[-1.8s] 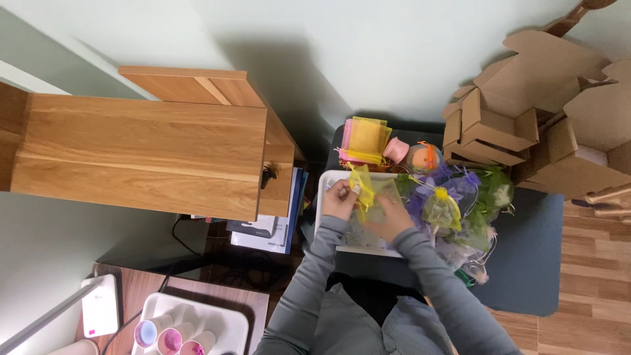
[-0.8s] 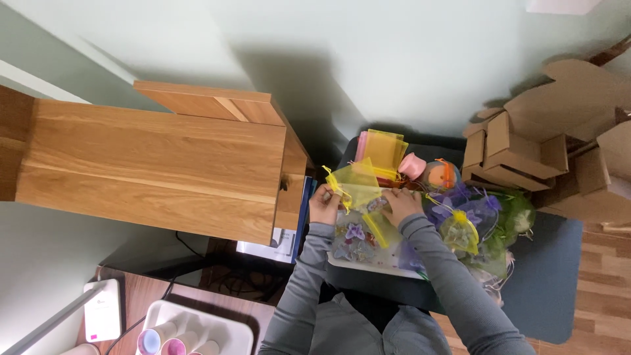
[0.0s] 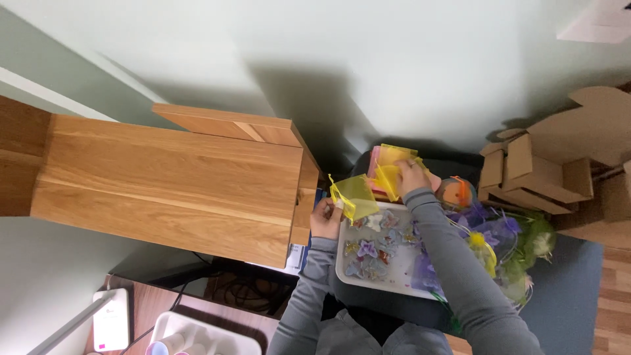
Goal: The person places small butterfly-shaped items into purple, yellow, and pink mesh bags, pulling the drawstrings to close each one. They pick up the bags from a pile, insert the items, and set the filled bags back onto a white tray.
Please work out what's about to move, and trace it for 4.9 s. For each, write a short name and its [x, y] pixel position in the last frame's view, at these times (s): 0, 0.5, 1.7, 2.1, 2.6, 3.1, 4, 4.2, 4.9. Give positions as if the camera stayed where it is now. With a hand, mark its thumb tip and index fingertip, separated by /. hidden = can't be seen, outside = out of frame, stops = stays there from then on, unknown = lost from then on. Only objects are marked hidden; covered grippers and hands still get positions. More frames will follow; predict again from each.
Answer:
yellow mesh drawstring bag: [354, 197] [383, 203] [405, 258] [392, 253] [373, 247] [376, 243] [393, 246] [391, 251] [395, 260]
orange butterfly ornament: [384, 256] [384, 256] hidden hidden [383, 258] [403, 249] [395, 248] [394, 254] [393, 273]
left hand: [340, 203]/[339, 204] [371, 212]/[364, 211] [410, 275]/[406, 236] [390, 264]/[389, 229] [376, 256]/[367, 231] [380, 256]/[367, 227] [400, 249]/[388, 231] [399, 248]/[386, 235] [399, 231]/[380, 218]
right hand: [399, 173]/[396, 163] [384, 209]/[389, 199] [410, 262]/[408, 254] [389, 264]/[390, 248] [386, 259]/[392, 250] [415, 248]/[419, 244] [400, 252]/[402, 248] [398, 259]/[401, 251] [396, 262]/[391, 252]

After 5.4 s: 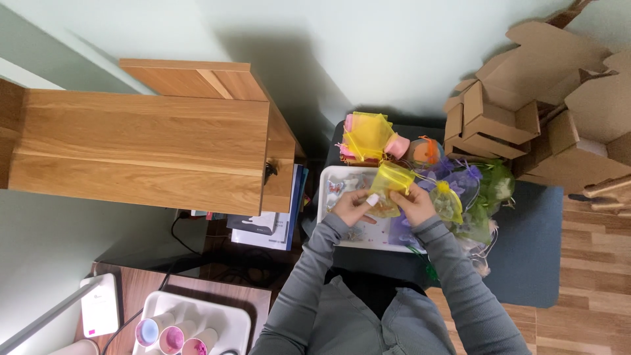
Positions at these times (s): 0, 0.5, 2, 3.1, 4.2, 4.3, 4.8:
yellow mesh drawstring bag: [389, 188] [383, 184] [383, 189] [448, 186] [454, 175] stops
orange butterfly ornament: [385, 205] hidden hidden hidden [452, 183] stops
left hand: [375, 199]/[380, 193] [378, 199]/[370, 185] [343, 170]/[357, 178] [404, 164]/[405, 152] [375, 168]/[372, 161] [368, 165]/[364, 158] [359, 166]/[356, 160]
right hand: [392, 193]/[391, 184] [391, 196]/[390, 188] [436, 175]/[416, 182] [451, 182]/[454, 179] [409, 167]/[411, 158] [390, 169]/[392, 159] [365, 164]/[368, 151]

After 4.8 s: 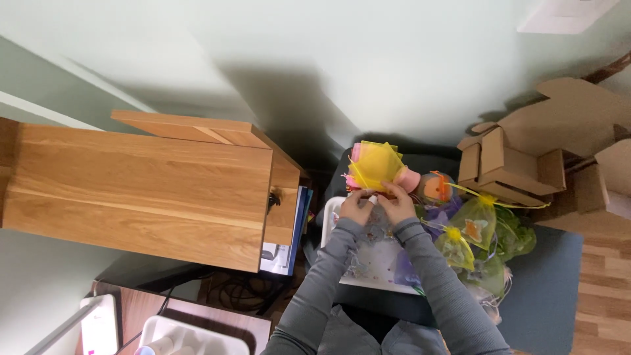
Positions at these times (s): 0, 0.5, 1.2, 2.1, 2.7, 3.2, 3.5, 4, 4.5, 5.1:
yellow mesh drawstring bag: [376, 168] [388, 179] [399, 225] [388, 234] [381, 253] [361, 242] [361, 242] [363, 240] [365, 241] [371, 239]
purple butterfly ornament: [401, 224] [401, 224] [401, 224] [401, 224] [401, 224] [401, 224] [401, 224] [400, 221] [399, 218] [391, 240]
left hand: [373, 199]/[370, 191] [369, 200]/[366, 194] [386, 240]/[377, 235] [390, 259]/[382, 255] [387, 276]/[383, 233] [368, 256]/[351, 219] [369, 254]/[349, 217] [370, 254]/[351, 215] [372, 254]/[352, 216] [380, 254]/[361, 214]
right hand: [380, 196]/[383, 182] [398, 206]/[393, 191] [397, 247]/[400, 236] [397, 251]/[393, 242] [384, 262]/[381, 243] [405, 228]/[400, 214] [406, 232]/[399, 210] [405, 224]/[407, 216] [396, 221]/[402, 208] [406, 246]/[402, 236]

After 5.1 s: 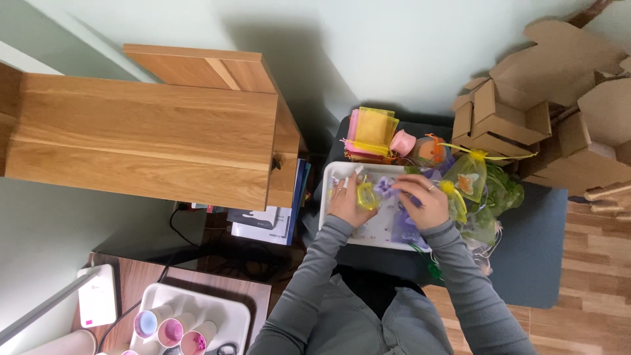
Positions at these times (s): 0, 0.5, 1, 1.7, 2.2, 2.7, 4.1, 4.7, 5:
yellow mesh drawstring bag: [367, 195] [376, 201] [374, 196] [388, 193] [387, 196] [383, 194] [385, 192] [385, 192] [379, 198]
purple butterfly ornament: [385, 187] [380, 202] [374, 198] [380, 207] hidden hidden hidden hidden hidden
left hand: [375, 210]/[357, 173] [385, 217]/[371, 176] [388, 204]/[363, 167] [377, 199]/[380, 190] [380, 199]/[374, 184] [378, 194]/[376, 182] [362, 176]/[358, 158] [356, 170]/[341, 149] [380, 173]/[366, 152]
right hand: [399, 195]/[395, 183] [392, 203]/[384, 200] [383, 201]/[379, 193] [402, 181]/[401, 180] [403, 186]/[404, 175] [406, 188]/[410, 173] [425, 188]/[428, 181] [438, 187]/[441, 178] [396, 205]/[395, 181]

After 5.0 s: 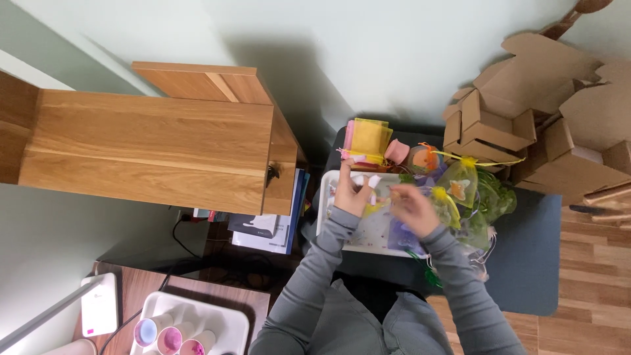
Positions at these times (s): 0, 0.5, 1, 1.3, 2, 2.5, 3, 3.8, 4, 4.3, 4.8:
yellow mesh drawstring bag: [376, 204] [392, 194] [391, 193] [392, 188] [384, 181] stops
yellow mesh drawstring bag: [369, 141] [369, 141] [369, 141] [369, 141] [368, 134] [368, 142] [367, 145] [375, 144] [381, 154] [392, 169] [384, 181]
left hand: [376, 181]/[363, 160] [358, 174]/[348, 161] [352, 181]/[346, 171] [351, 179]/[345, 171] [345, 172]/[341, 162] [347, 164]/[341, 154] [349, 166]/[344, 155] [354, 162]/[344, 144] [372, 173]/[366, 165] [382, 192]/[375, 184] [367, 190]/[363, 191]
right hand: [393, 212]/[392, 189] [397, 194]/[403, 194] [398, 188]/[402, 176] [405, 182]/[402, 173] [376, 162]/[375, 150] [372, 161]/[374, 161] [372, 164]/[376, 162] [392, 153]/[395, 150] [390, 164]/[392, 164] [386, 188]/[384, 186] [399, 189]/[400, 193]

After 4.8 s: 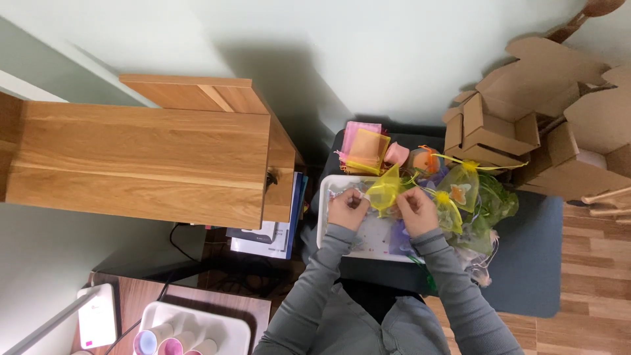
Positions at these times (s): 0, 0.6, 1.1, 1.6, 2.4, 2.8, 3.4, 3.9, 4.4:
yellow mesh drawstring bag: [384, 190] [387, 197] [387, 217] [361, 212] [350, 210] [359, 207] [366, 213] [370, 213] [368, 204]
left hand: [366, 199]/[363, 200] [379, 209]/[373, 209] [383, 247]/[386, 190] [367, 230]/[354, 191] [359, 224]/[339, 186] [364, 223]/[346, 185] [373, 224]/[358, 186] [375, 223]/[361, 185] [370, 214]/[355, 176]
right hand: [399, 197]/[400, 201] [387, 209]/[386, 200] [379, 228]/[380, 215] [387, 205]/[387, 197] [377, 218]/[381, 196] [378, 220]/[380, 193] [377, 218]/[371, 208] [372, 212]/[378, 207] [366, 221]/[370, 211]

